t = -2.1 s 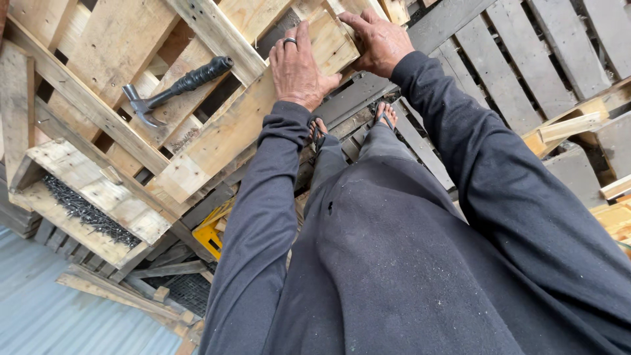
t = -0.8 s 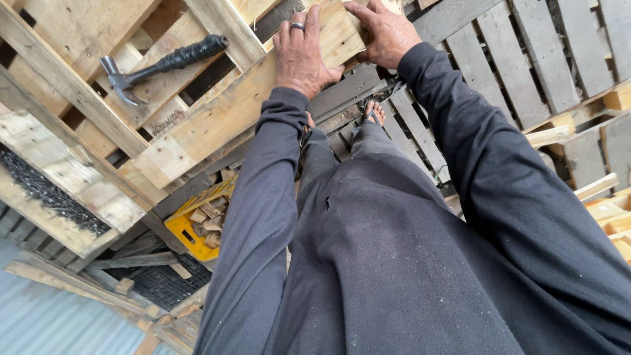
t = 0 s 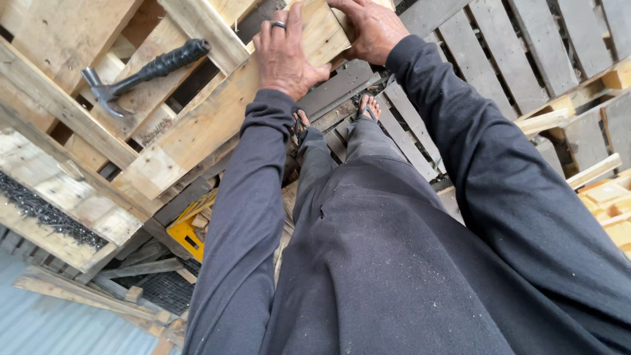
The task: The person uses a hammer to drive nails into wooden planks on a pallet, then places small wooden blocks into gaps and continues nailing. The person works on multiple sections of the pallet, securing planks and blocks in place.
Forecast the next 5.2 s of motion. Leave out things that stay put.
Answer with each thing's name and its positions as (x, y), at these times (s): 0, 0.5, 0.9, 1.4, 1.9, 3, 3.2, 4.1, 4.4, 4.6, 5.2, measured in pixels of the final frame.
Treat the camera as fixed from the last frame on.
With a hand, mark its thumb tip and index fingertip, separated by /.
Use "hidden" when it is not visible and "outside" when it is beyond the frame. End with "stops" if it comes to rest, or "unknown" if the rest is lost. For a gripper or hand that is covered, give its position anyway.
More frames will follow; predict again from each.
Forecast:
claw hammer with black handle: (138, 77) (138, 77) (138, 77) (138, 77) (138, 77) (138, 77) (138, 77) (138, 77) (138, 77) (179, 38) (266, 20)
light wooden plank: (233, 106) (231, 109) (231, 91) (193, 109) stops
handful of steel nails: hidden hidden hidden hidden hidden hidden (79, 209) (42, 172) (71, 145) (79, 136) (220, 120)
left hand: (326, 67)/(295, 1) (328, 74)/(295, 4) (327, 55)/(270, 0) (92, 216)/(87, 215) (73, 229)/(63, 231) unknown
right hand: (342, 59)/(331, 1) (343, 61)/(329, 2) (373, 27)/outside (183, 186)/(179, 182) (106, 189)/(88, 190) (65, 179)/(73, 177) (78, 177)/(80, 175) (23, 167)/(29, 161) (120, 73)/(109, 50) (211, 51)/(192, 16) (286, 64)/(298, 47)

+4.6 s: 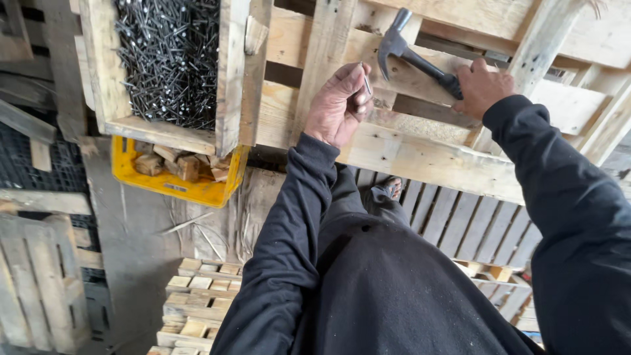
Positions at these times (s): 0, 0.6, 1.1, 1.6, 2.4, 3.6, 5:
claw hammer with black handle: (441, 77) (570, 188) (484, 261) (462, 232) (523, 275) outside (493, 234)
handful of steel nails: (366, 85) (457, 188) (521, 189) (518, 197) (513, 202) hidden hidden
left hand: (356, 70)/(365, 70) (467, 173)/(465, 175) (527, 195)/(527, 191) (525, 208)/(528, 202) (525, 206)/(532, 203) (532, 180)/(532, 173) (548, 167)/(536, 162)
right hand: (449, 111)/(463, 77) (559, 223)/(569, 220) (467, 284)/(467, 285) (451, 256)/(449, 253) (517, 302)/(497, 293) outside (487, 268)/(472, 266)

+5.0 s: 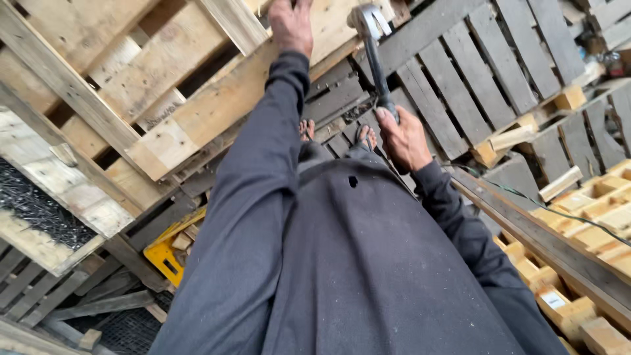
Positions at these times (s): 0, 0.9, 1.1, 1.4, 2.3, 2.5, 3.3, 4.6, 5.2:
claw hammer with black handle: (379, 79) (336, 128) (350, 131) (335, 124) (359, 77) (382, 55) (375, 60) (392, 63) outside
handful of steel nails: hidden (299, 41) (301, 39) (299, 38) (315, 32) (318, 29) hidden hidden hidden
left hand: outside (315, 29)/(308, 30) (314, 29)/(309, 32) (314, 27)/(310, 29) (329, 24)/(326, 13) (319, 24)/(321, 8) (294, 17)/(294, 6) (298, 4)/outside (213, 91)/(197, 88)
right hand: (384, 114)/(385, 124) (341, 130)/(327, 142) (350, 131)/(335, 141) (336, 127)/(322, 138) (360, 105)/(363, 118) (382, 106)/(381, 105) (377, 85)/(381, 101) (384, 98)/(383, 114) outside

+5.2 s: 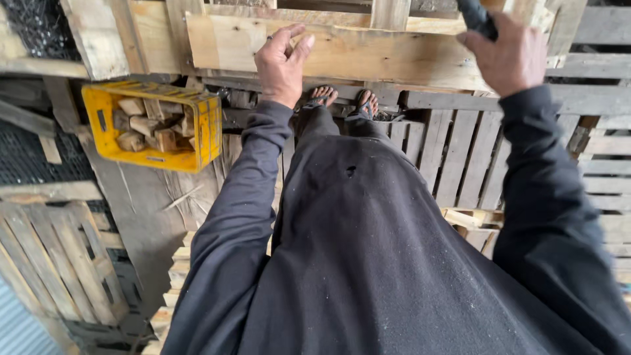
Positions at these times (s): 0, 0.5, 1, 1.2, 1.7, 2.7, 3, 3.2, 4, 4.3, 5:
claw hammer with black handle: (473, 14) outside hidden hidden hidden hidden hidden hidden outside outside (413, 133)
light wooden plank: (355, 54) (355, 54) (353, 60) (357, 55) (359, 59) (352, 74) (354, 74) (355, 72) (355, 58) stops
handful of steel nails: hidden hidden hidden hidden hidden hidden hidden hidden (335, 77) (339, 85) (322, 115)
left hand: (314, 41)/(300, 23) (331, 53)/(297, 7) (307, 71)/(284, 45) (329, 85)/(305, 56) (321, 83)/(302, 41) (319, 92)/(303, 69) (319, 93)/(304, 67) (320, 93)/(305, 65) (327, 67)/(339, 46) (325, 61)/(332, 51) (319, 97)/(330, 87)
right hand: (467, 39)/(488, 23) (457, 15)/outside (369, 110)/(390, 76) (364, 84)/(382, 72) (346, 86)/(350, 64) (347, 89)/(353, 72) (348, 90)/(353, 71) (347, 88)/(352, 68) (432, 29)/(442, 4) (450, 5)/outside (400, 160)/(404, 152)

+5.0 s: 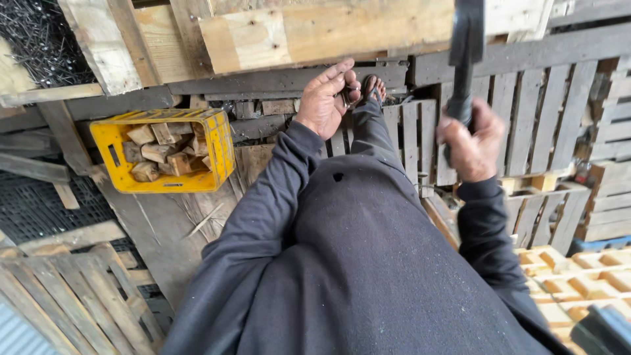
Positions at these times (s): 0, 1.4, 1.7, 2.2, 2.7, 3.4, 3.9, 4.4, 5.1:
claw hammer with black handle: (461, 84) (415, 93) (416, 94) (417, 87) (625, 214) (444, 69) (430, 86) (418, 86) (417, 87)
handful of steel nails: (347, 94) (364, 15) (363, 22) (379, 21) hidden hidden hidden hidden (348, 24)
left hand: (342, 74)/(351, 62) (383, 12)/(375, 13) (383, 21)/(377, 15) (389, 24)/(388, 20) outside outside outside unknown
right hand: (448, 119)/(449, 111) (403, 128)/(403, 131) (404, 128)/(401, 135) (415, 121)/(411, 134) (598, 187)/(531, 147) (441, 109)/(427, 123) (424, 112)/(419, 124) (419, 118)/(414, 133) (412, 123)/(410, 134)

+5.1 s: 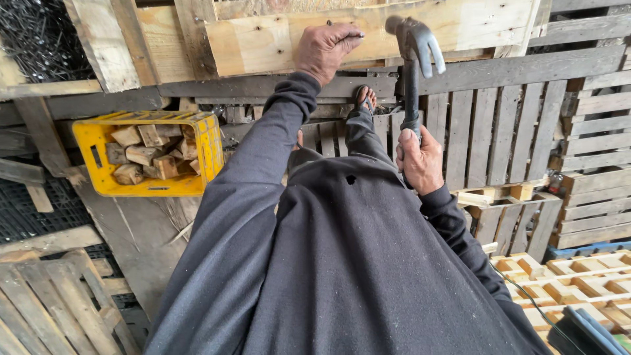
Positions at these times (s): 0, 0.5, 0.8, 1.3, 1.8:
claw hammer with black handle: (411, 99) (526, 130) (415, 84) (428, 80) (409, 100)
left hand: (360, 42)/(361, 32) outside outside outside outside
right hand: (405, 132)/(402, 142) (448, 159)/(431, 145) (423, 116)/(421, 126) (431, 112)/(426, 126) (411, 125)/(410, 136)

